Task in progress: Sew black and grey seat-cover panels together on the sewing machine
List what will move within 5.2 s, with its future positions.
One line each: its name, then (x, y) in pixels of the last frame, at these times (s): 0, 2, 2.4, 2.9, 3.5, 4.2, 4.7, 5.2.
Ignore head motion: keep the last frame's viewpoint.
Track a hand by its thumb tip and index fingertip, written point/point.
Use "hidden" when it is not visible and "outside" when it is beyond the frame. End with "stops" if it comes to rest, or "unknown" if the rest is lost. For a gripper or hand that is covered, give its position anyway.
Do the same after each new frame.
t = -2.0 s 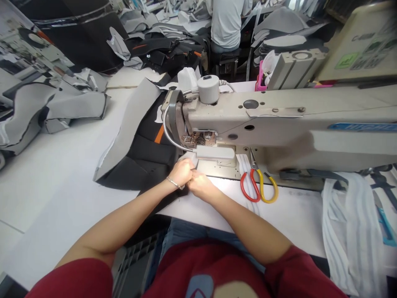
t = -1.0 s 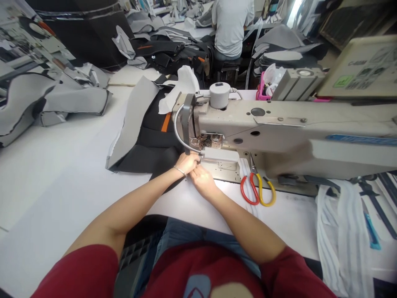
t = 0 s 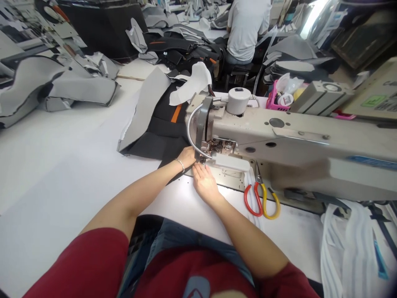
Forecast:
black and grey seat cover with orange stripe: (163, 120) (111, 216) (125, 212) (141, 202) (146, 201) (144, 196) (142, 208) (142, 208)
long white fabric strip: (253, 200) (253, 200) (253, 200) (253, 200) (253, 200) (253, 200) (261, 240) (219, 250)
left hand: (199, 155)/(201, 156) (125, 244)/(128, 247) (191, 184)/(193, 182) (197, 170)/(197, 169) (198, 170)/(202, 168) (197, 169)/(202, 169) (256, 232)/(247, 239) (245, 204)/(244, 199)
right hand: (197, 176)/(193, 167) (185, 184)/(185, 188) (190, 186)/(190, 189) (204, 177)/(201, 182) (207, 178)/(204, 182) (212, 180)/(212, 184) (263, 226)/(263, 233) outside

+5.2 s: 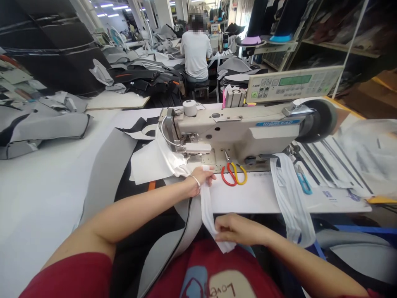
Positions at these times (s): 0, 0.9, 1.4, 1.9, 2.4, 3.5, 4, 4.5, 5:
black and grey seat cover with orange stripe: (143, 195) (147, 197) (150, 194) (149, 193) (144, 193) (138, 185) (131, 182) stops
long white fabric strip: (210, 215) (202, 194) (199, 194) (196, 196) (197, 196) (202, 197) (188, 189) (200, 197) (199, 197)
left hand: (216, 173)/(216, 171) (190, 176)/(185, 174) (186, 168)/(183, 170) (179, 165)/(177, 169) (182, 168)/(182, 171) (184, 165)/(184, 167) (181, 176)/(180, 174) (174, 175)/(183, 170) unknown
right hand: (218, 236)/(225, 236) (197, 165)/(193, 166) (195, 165)/(193, 167) (191, 168)/(188, 168) (195, 166)/(192, 165) (192, 165)/(188, 161) (180, 207)/(173, 206) (189, 172)/(186, 173) (188, 172)/(186, 167)

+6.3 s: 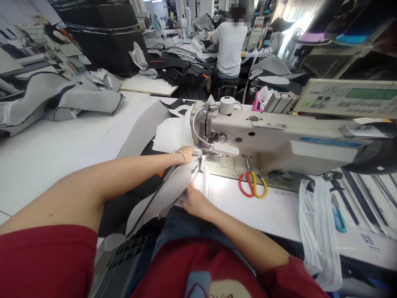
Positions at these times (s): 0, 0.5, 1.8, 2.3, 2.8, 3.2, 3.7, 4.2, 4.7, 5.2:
black and grey seat cover with orange stripe: (152, 174) (150, 157) (152, 151) (153, 148) (155, 143) stops
long white fabric strip: (205, 184) (211, 203) (208, 198) (208, 199) (209, 208) (211, 217) (211, 206) (208, 201) stops
left hand: (191, 159)/(194, 158) (195, 164)/(202, 162) (202, 169)/(204, 166) (197, 175)/(203, 160) (198, 157)/(198, 157) (197, 172)/(198, 165) (196, 176)/(201, 167) (196, 175)/(200, 171) (198, 174)/(201, 166) (204, 165)/(203, 161)
right hand: (184, 201)/(181, 186) (204, 176)/(199, 178) (204, 167)/(202, 165) (209, 168)/(204, 163) (175, 182)/(178, 170) (187, 194)/(185, 191) (204, 173)/(201, 173) (206, 170)/(203, 167) (205, 169)/(202, 170) (206, 163)/(204, 162)

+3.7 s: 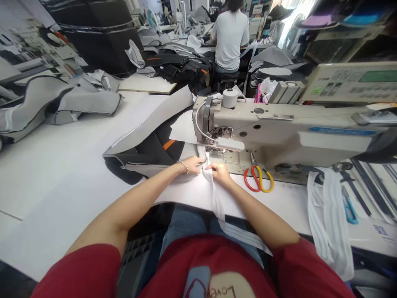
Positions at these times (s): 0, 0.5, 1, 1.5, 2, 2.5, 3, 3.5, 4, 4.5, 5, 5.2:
left hand: (200, 173)/(205, 164) (200, 173)/(203, 169) (202, 171)/(204, 163) (207, 162)/(206, 158) (200, 163)/(202, 160) (202, 169)/(204, 169) (202, 168)/(202, 169) (202, 167)/(203, 165) (205, 162)/(204, 160) (206, 160)/(205, 160) (194, 166)/(193, 163) (196, 174)/(200, 165)
right hand: (207, 170)/(205, 170) (209, 167)/(206, 164) (209, 166)/(206, 167) (209, 160)/(207, 158) (211, 168)/(208, 169) (212, 166)/(209, 165) (205, 164)/(203, 167) (205, 168)/(205, 172) (206, 163)/(206, 166) (209, 160)/(206, 164) (213, 166)/(206, 166) (209, 171)/(207, 172)

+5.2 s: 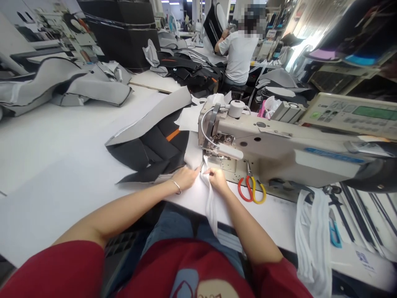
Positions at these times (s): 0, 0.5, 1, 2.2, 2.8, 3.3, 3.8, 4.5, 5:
long white fabric strip: (212, 209) (211, 211) (211, 211) (199, 190) (254, 197) (206, 210) (172, 191) (173, 190) (221, 208)
red and yellow handled scissors: (251, 185) (251, 185) (251, 185) (251, 185) (251, 185) (251, 185) (246, 190) (205, 187) (226, 187)
left hand: (193, 175)/(197, 168) (196, 178)/(200, 174) (196, 178)/(199, 170) (206, 176)/(201, 178) (188, 167)/(188, 169) (188, 169)/(189, 172) (186, 174)/(187, 177) (190, 173)/(190, 178) (224, 172)/(227, 174)
right hand: (206, 175)/(203, 175) (206, 175)/(203, 174) (202, 174)/(199, 176) (200, 201)/(195, 198) unknown

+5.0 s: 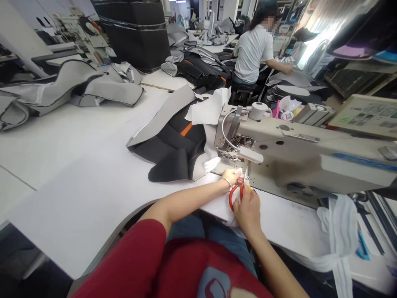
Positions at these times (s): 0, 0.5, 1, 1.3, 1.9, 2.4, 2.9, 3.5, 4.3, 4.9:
black and grey seat cover with orange stripe: (175, 137) (174, 137) (173, 138) (170, 140) (172, 141) (172, 141) (175, 137) (180, 133) (179, 132) (162, 177)
long white fabric strip: (234, 211) (259, 202) stops
red and yellow handled scissors: (242, 190) (266, 190) stops
left hand: (239, 175)/(243, 177) (199, 172)/(204, 167) (204, 176)/(208, 179) (207, 179)/(210, 181) (207, 182)/(209, 184) (211, 180)/(212, 181) (215, 171)/(214, 172) (215, 163)/(214, 165) (209, 159)/(209, 160) (132, 185)/(137, 182)
right hand: (241, 198)/(245, 183) (226, 171)/(221, 162) (216, 182)/(216, 182) (215, 182)/(214, 183) (221, 178)/(216, 176) (218, 176)/(213, 172) (218, 169)/(216, 162) (221, 169)/(216, 160) (223, 170)/(219, 162) (199, 183)/(205, 170)

